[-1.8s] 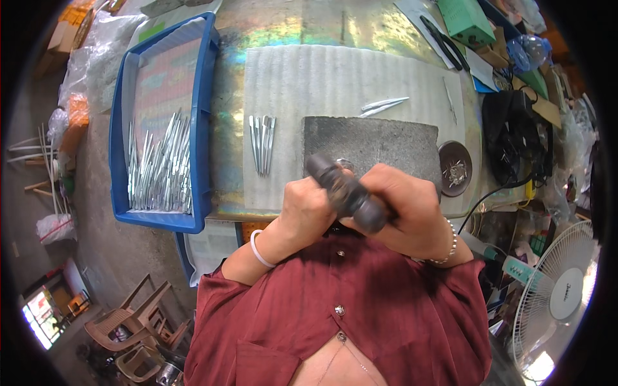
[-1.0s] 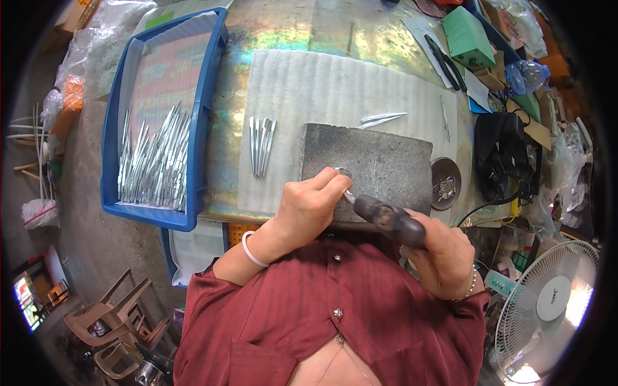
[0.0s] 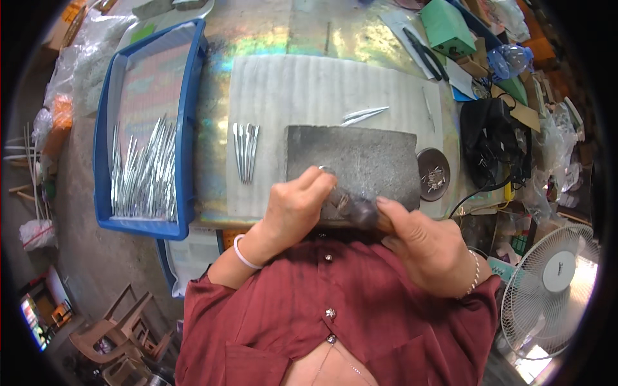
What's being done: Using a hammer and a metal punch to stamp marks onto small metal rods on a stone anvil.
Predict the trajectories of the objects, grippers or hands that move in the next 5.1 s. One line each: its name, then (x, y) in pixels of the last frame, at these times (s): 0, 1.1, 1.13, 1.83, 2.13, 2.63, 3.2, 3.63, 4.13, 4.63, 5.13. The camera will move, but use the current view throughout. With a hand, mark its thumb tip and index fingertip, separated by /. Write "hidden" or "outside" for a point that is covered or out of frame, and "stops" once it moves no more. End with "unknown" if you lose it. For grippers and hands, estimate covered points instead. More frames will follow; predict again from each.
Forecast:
ball-peen hammer with wooden handle: (359, 210) (367, 162) stops
tapered silver metal rod: (334, 193) (293, 159) (294, 160) (277, 188) (289, 198) (345, 195) (335, 202) (340, 210) (334, 227) (343, 226) (344, 233)
slim metal tool with small knob: (429, 109) (429, 109) (429, 109) (411, 154) (401, 178) (378, 222) (348, 200) (355, 208) (341, 230) (346, 233) (346, 240)
left hand: (319, 192)/(329, 184) (307, 176)/(314, 181) (308, 178)/(315, 182) (294, 197)/(300, 196) (293, 194)/(299, 188) (331, 204)/(339, 184) (327, 214)/(328, 204) (334, 222)/(335, 214) (340, 212)/(332, 215) (353, 202)/(343, 209) (357, 214)/(345, 220)
right hand: (391, 247)/(388, 215) (381, 196)/(382, 164) (380, 197)/(382, 164) (429, 105)/(432, 96) (435, 105)/(439, 99) (371, 211)/(365, 206) (339, 211)/(344, 198) (341, 218)/(348, 204) (347, 184)/(352, 194) (356, 175)/(360, 188) (361, 185)/(362, 195)

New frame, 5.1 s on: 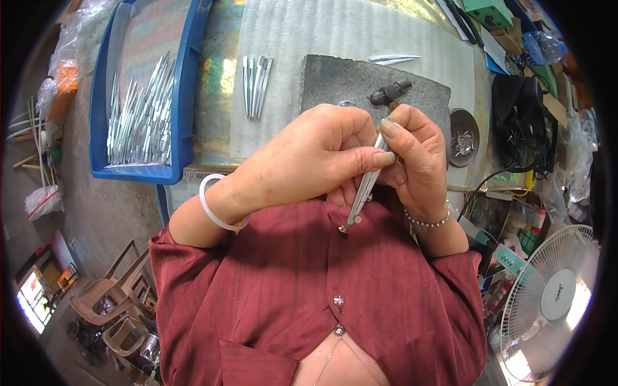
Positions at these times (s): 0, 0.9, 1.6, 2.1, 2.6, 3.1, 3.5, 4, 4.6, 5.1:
tapered silver metal rod: (367, 179) (371, 180) (370, 183) (371, 181) (371, 178) (368, 172) (367, 165) (312, 128) (341, 109) (366, 157)
slim metal tool with small knob: (371, 185) (376, 184) (375, 187) (376, 185) (376, 183) (373, 177) (372, 171) (455, 74) (454, 61) (454, 61)
left hand: (385, 156)/(369, 163) (392, 136)/(375, 160) (385, 138)/(370, 160) (387, 137)/(372, 160) (389, 138)/(375, 162) (381, 127)/(369, 151) (382, 125)/(368, 145) (313, 116)/(311, 102) (316, 102)/(318, 93) (356, 183)/(351, 178)

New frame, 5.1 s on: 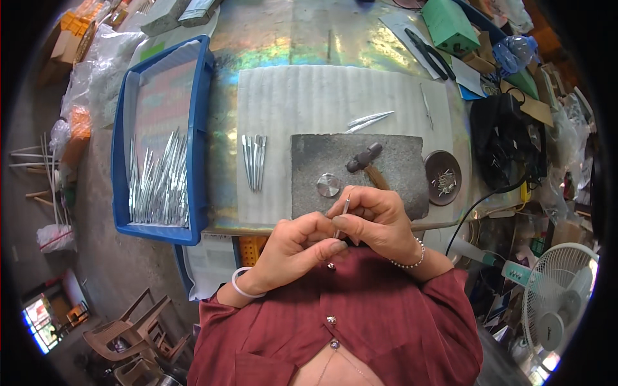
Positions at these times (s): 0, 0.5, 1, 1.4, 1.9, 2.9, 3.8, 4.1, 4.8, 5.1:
tapered silver metal rod: (342, 222) (333, 235) (318, 231) (314, 229) (314, 228) (356, 234) (352, 227) (347, 227) (276, 204) (245, 161)
left hand: (336, 243)/(333, 239) (335, 246)/(343, 238) (315, 240)/(324, 235) (307, 236)/(318, 230) (310, 234)/(319, 229) (362, 244)/(365, 232) (357, 234)/(358, 231) (350, 233)/(357, 229) (249, 189)/(261, 182) (241, 151)/(241, 149)
right hand: (338, 219)/(333, 216) (326, 215)/(325, 222) (302, 211)/(303, 218) (296, 204)/(291, 213) (297, 198)/(293, 211) (365, 198)/(346, 208) (355, 198)/(350, 196) (347, 198)/(345, 198) (305, 226)/(299, 205) (338, 214)/(333, 192)

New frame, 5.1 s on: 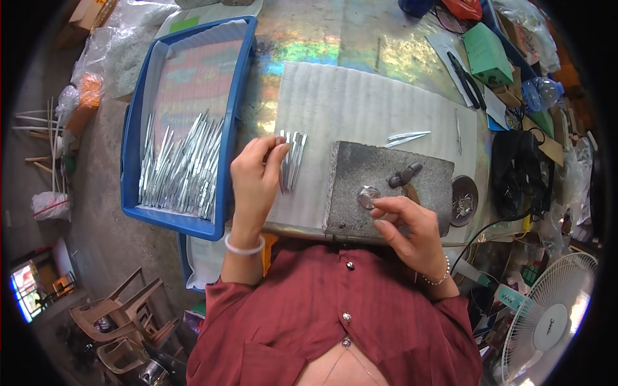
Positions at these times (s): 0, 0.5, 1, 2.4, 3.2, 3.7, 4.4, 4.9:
ball-peen hammer with wooden handle: (408, 185) (408, 185) (410, 193) (469, 186) (472, 193) (419, 207) (425, 206) (396, 197)
tapered silver metal rod: (408, 135) (408, 135) (408, 132) (338, 213) (354, 199) (362, 201) (353, 207) (327, 198)
left hand: (283, 147)/(283, 144) (332, 130)/(325, 123) (399, 140)/(390, 129) (343, 215)/(349, 210) (361, 214)/(362, 205) (363, 211)/(372, 209) (368, 223)/(371, 213) (332, 205)/(338, 202)
right hand: (378, 226)/(377, 204) (410, 214)/(419, 188) (411, 219)/(423, 196) (463, 197)/(465, 197) (452, 208)/(452, 202) (393, 240)/(394, 222) (394, 233)/(400, 220) (379, 223)/(384, 200)

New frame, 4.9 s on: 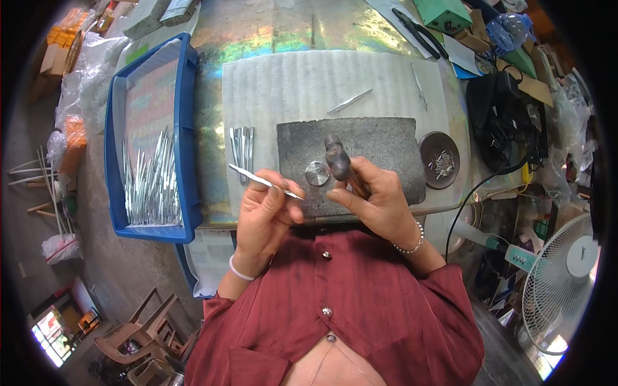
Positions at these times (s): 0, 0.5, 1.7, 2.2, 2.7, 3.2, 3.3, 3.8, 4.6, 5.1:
ball-peen hammer with wooden handle: (345, 168) (329, 163) (291, 227) (287, 222) (288, 211) (261, 218) (252, 205) (300, 192) (292, 208) (342, 210)
tapered silver metal rod: (266, 182) (271, 172) (326, 193) (331, 188) (329, 189) (327, 191) (327, 191) (328, 190) (324, 184) (296, 175)
left hand: (273, 189)/(281, 184) (298, 181)/(299, 175) (323, 196)/(328, 178) (317, 184)/(323, 180) (318, 186)/(321, 181) (326, 195)/(323, 185) (324, 195)/(324, 185) (315, 184)/(323, 180) stops
right hand: (333, 199)/(334, 173) (336, 181)/(341, 155) (328, 219)/(323, 203) (390, 235)/(375, 196) (349, 222)/(345, 196) (327, 214)/(316, 201) (326, 208)/(313, 194) (390, 231)/(375, 185) (394, 238)/(378, 204) (404, 229)/(400, 184)

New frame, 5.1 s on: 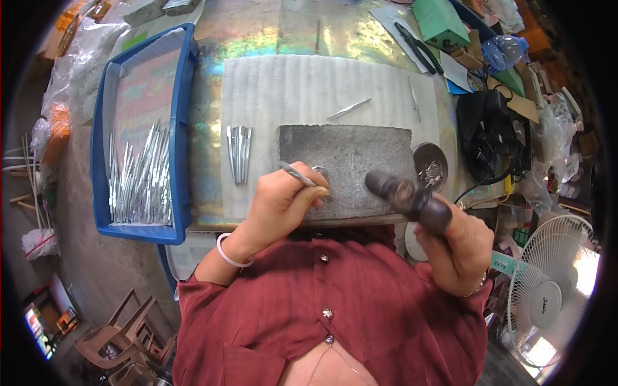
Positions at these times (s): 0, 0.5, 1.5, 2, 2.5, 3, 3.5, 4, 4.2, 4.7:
ball-peen hammer with wooden handle: (411, 204) (367, 156) stops
slim metal tool with small knob: (414, 99) (414, 99) (429, 112) (373, 209) (360, 199) (354, 195) (348, 196) (335, 232) (337, 227) (347, 235)
tapered silver metal rod: (299, 177) (271, 150) (295, 159) (347, 188) (344, 198) (342, 200) (340, 203) (332, 228) (336, 218) (347, 225)
left hand: (318, 190)/(323, 185) (285, 158)/(302, 162) (312, 182)/(310, 174) (337, 208)/(345, 186) (334, 206)/(333, 197) (335, 211)/(332, 202) (339, 214)/(333, 211) (343, 208)/(334, 211) (345, 199)/(338, 203) (366, 207)/(348, 213)
right hand: (409, 231)/(413, 188) (382, 188)/(381, 159) (427, 93)/(425, 91) (379, 193)/(364, 189) (351, 201)/(349, 189) (345, 205)/(346, 193) (343, 207)/(346, 198) (344, 185)/(350, 194) (348, 169)/(353, 182) (364, 179)/(366, 192)

